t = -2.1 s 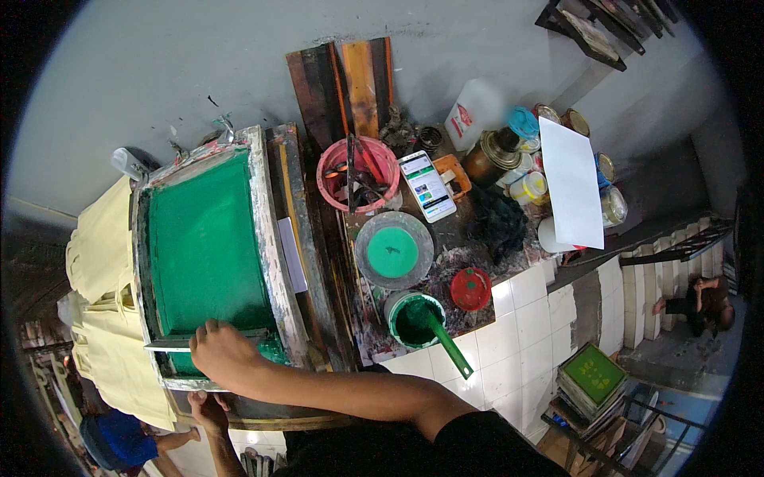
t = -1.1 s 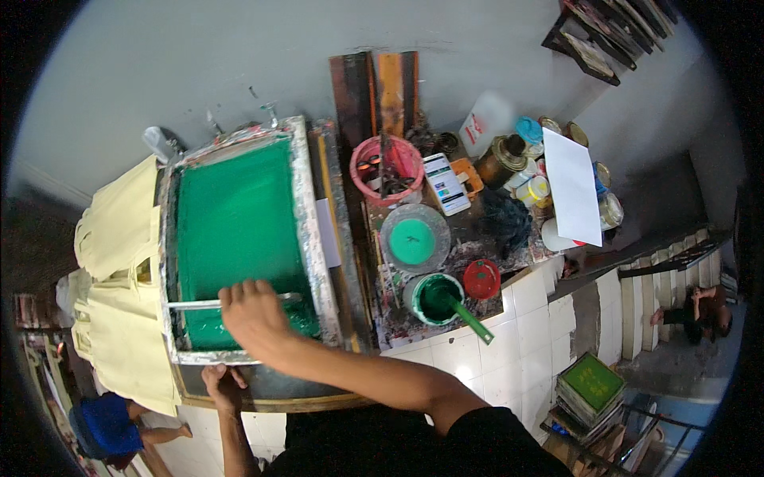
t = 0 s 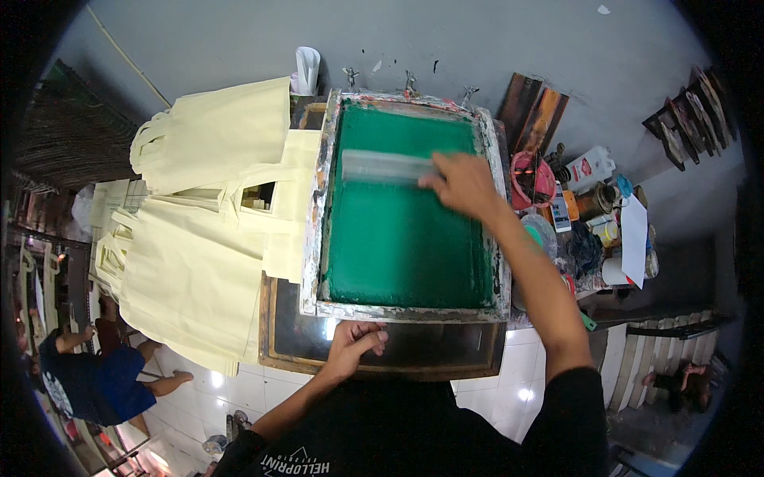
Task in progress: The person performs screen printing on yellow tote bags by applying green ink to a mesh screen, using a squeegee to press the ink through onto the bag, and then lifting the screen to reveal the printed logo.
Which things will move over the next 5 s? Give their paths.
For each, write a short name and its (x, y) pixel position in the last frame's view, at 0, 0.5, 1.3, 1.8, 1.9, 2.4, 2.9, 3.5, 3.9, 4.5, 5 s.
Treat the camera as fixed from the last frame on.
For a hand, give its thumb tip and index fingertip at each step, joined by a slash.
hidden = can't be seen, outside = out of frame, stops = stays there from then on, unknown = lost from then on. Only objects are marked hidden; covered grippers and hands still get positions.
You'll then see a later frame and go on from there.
metal-handled squeegee: (402, 171) (400, 111) (395, 205) (401, 287) (401, 287) (460, 4) hidden hidden hidden hidden hidden
green-inked printing screen frame: (408, 205) (407, 205) (407, 205) (407, 205) (406, 203) (408, 79) (425, 38) (433, 40) (425, 37) (431, 36) (434, 40)
yellow tote bag: (292, 209) (292, 209) (292, 209) (292, 209) (292, 209) (394, 210) (355, 217) (55, 285) (55, 285) hidden hidden
yellow tote bag: hidden hidden hidden hidden hidden (430, 303) (404, 249) (386, 212) stops
left hand: (383, 335)/(387, 329) (377, 307)/(389, 297) (364, 205)/(358, 195) (352, 321)/(328, 261) (348, 319)/(320, 266) (304, 218)/(278, 184) (223, 213)/(212, 208) (464, 202)/(452, 158) (449, 161)/(445, 152) (462, 157)/(459, 143) (482, 200)/(468, 157)
right hand: (422, 183)/(440, 167) (413, 124)/(436, 113) (413, 216)/(439, 204) (425, 297)/(434, 289) (428, 300)/(435, 290) (525, 41)/(545, 39) outside outside stops

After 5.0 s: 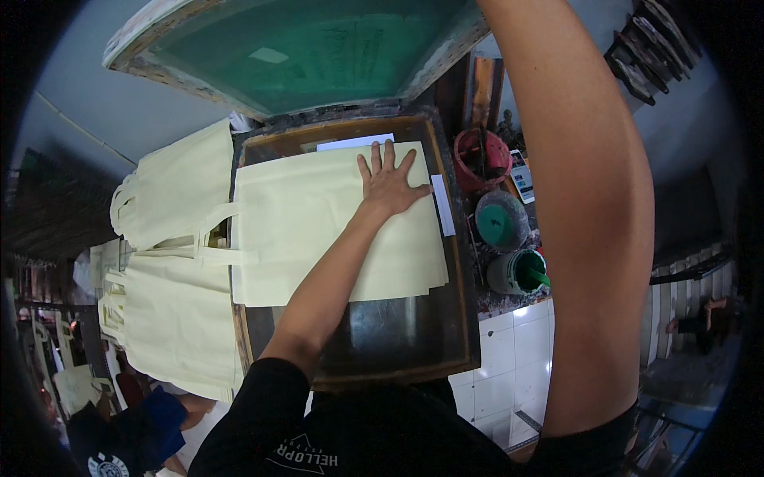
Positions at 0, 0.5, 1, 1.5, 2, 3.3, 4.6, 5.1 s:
metal-handled squeegee: hidden hidden (272, 41) (341, 259) (337, 261) (327, 188) (274, 22) hidden
green-inked printing screen frame: (310, 54) (311, 54) (304, 115) (344, 216) (347, 214) (345, 217) (269, 99) (289, 64)
yellow tote bag: (339, 224) (343, 225) (241, 245) (241, 245) (241, 245) (241, 245) (326, 232) (293, 241)
left hand: (432, 191)/(410, 151) (436, 190)/(411, 152) (366, 183)/(364, 153) (344, 329)/(351, 342) (345, 334)/(351, 345) (300, 195)/(297, 185) (255, 255)/(243, 237) (203, 258)/(198, 255)
right hand: outside outside (312, 51)/(353, 44) (362, 270)/(381, 265) (357, 264)/(376, 256) (339, 195)/(369, 179) outside outside

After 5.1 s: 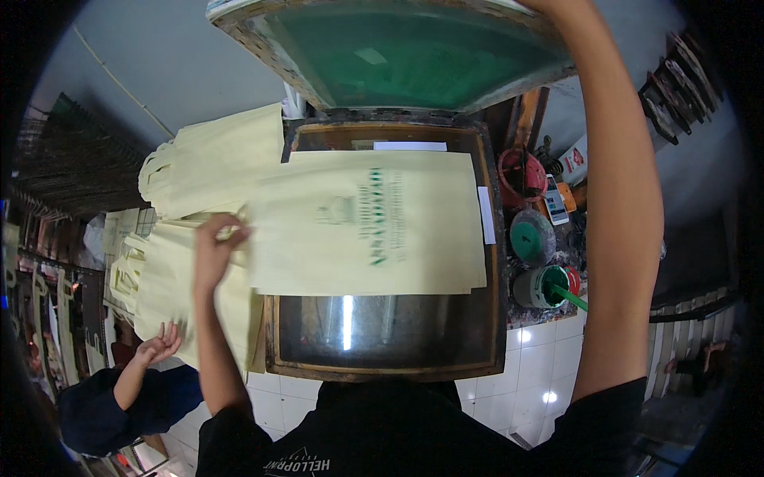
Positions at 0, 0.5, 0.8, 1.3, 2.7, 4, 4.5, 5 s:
metal-handled squeegee: hidden hidden hidden hidden (391, 170) (388, 258) (405, 302) (420, 3)
green-inked printing screen frame: (400, 54) (406, 49) (419, 51) (418, 56) (403, 210) (397, 210) (399, 204) (399, 76)
yellow tote bag: (364, 222) (187, 270) (187, 270) hidden hidden hidden hidden hidden
yellow tote bag: hidden (388, 219) (388, 219) (392, 221) (291, 211) (291, 211) (291, 211) (391, 217)
left hand: (246, 229)/(240, 225) (456, 202)/(441, 163) (479, 197)/(461, 159) (485, 195)/(463, 157) (380, 327)/(386, 329) (362, 263)/(361, 254) (344, 321)/(295, 270) (306, 237)/(292, 223)
right hand: outside outside outside outside (409, 180)/(424, 171) (403, 266)/(432, 253) (443, 298)/(438, 285) (474, 9)/(500, 12)

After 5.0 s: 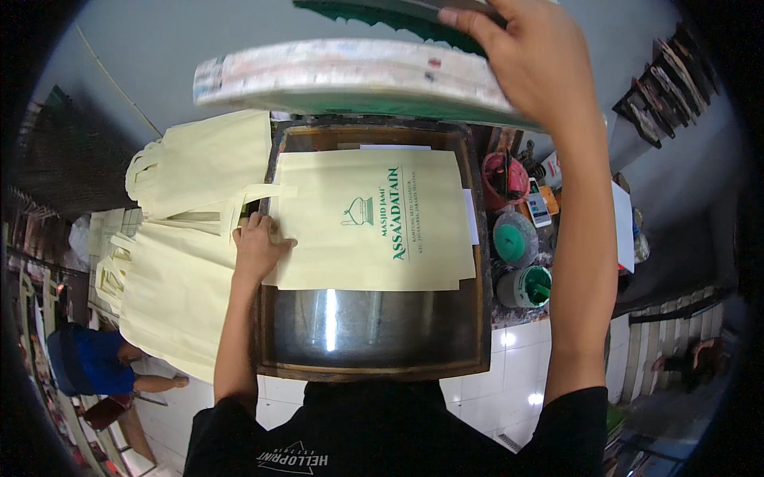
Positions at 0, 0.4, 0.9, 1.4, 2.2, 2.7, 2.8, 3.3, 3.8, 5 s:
metal-handled squeegee: (406, 12) hidden hidden hidden hidden (391, 270) (387, 258) (381, 247) (369, 122) (374, 296)
green-inked printing screen frame: (382, 81) (392, 61) (397, 58) (381, 60) (385, 72) (386, 208) stops
yellow tote bag: (372, 219) (339, 230) (187, 274) (187, 274) (187, 274) hidden hidden hidden hidden hidden
yellow tote bag: hidden (308, 158) (366, 222) (369, 226) (373, 221) (286, 222) stops
left hand: (289, 241)/(276, 227) (230, 232)/(222, 233) (377, 210)/(360, 177) (463, 204)/(440, 165) (466, 171)/(440, 142) (372, 322)/(380, 328) (374, 322)/(382, 330) (377, 329)/(380, 332) (365, 335)/(378, 334) (344, 305)/(342, 289)
right hand: (456, 18)/(480, 21) outside outside outside outside (410, 275)/(417, 270) (409, 269)/(418, 265) (404, 252)/(415, 245) (384, 130)/(395, 121) (399, 300)/(414, 287)

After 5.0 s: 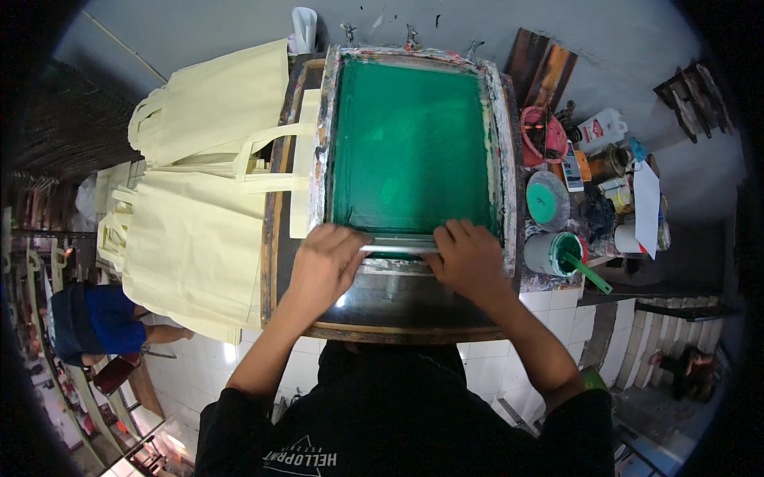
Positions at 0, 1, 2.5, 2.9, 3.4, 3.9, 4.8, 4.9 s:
metal-handled squeegee: (400, 247) hidden (404, 51) (422, 52) stops
green-inked printing screen frame: (414, 155) (423, 2) (414, 161) (404, 159) (351, 165) (337, 174) stops
yellow tote bag: (302, 165) (400, 163) (195, 178) (195, 178) (195, 178) hidden hidden hidden
left hand: (366, 256)/(364, 237) (296, 179)/(280, 170) (382, 286)/(378, 295) (356, 285)/(351, 282) (301, 295)/(304, 272) (292, 312)/(294, 285) stops
right hand: (426, 253)/(443, 240) outside (422, 55)/(426, 41) (567, 76)/(566, 57) (591, 176)/(597, 157) (559, 159)/(573, 131) (587, 190)/(596, 171) (586, 192)/(595, 173)

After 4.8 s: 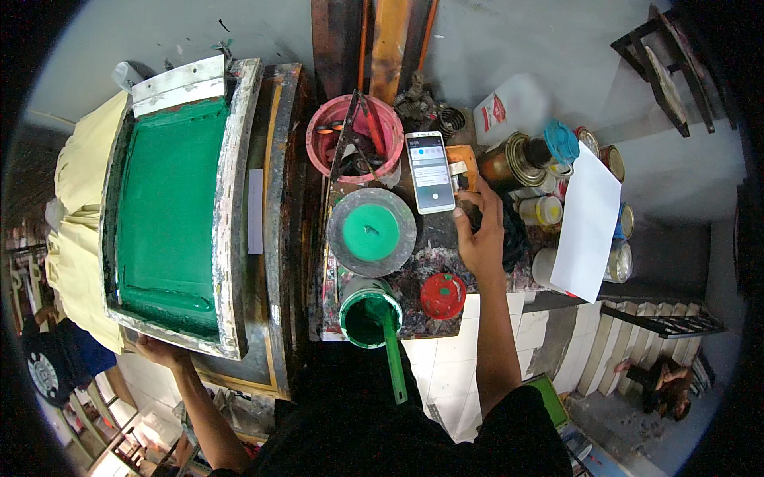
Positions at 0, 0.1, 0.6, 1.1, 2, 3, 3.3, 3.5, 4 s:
green-inked printing screen frame: (173, 209) (173, 208) (172, 209) (172, 209) (174, 209) (174, 209) (178, 208) (178, 208) (186, 199)
left hand: (140, 335)/(143, 316) (139, 336)/(143, 317) (138, 335)/(142, 316) (139, 336)/(144, 317) (141, 334)/(147, 317) (142, 334)/(146, 316) (143, 332)/(146, 311) (141, 334)/(146, 314) (151, 321)/(151, 303)
right hand: (461, 210)/(481, 179) (459, 213)/(479, 183) (458, 220)/(479, 192) (456, 223)/(477, 193) (455, 223)/(475, 193) (447, 214)/(467, 181) (448, 207)/(468, 174) (459, 205)/(482, 173) (512, 256)/(555, 223)

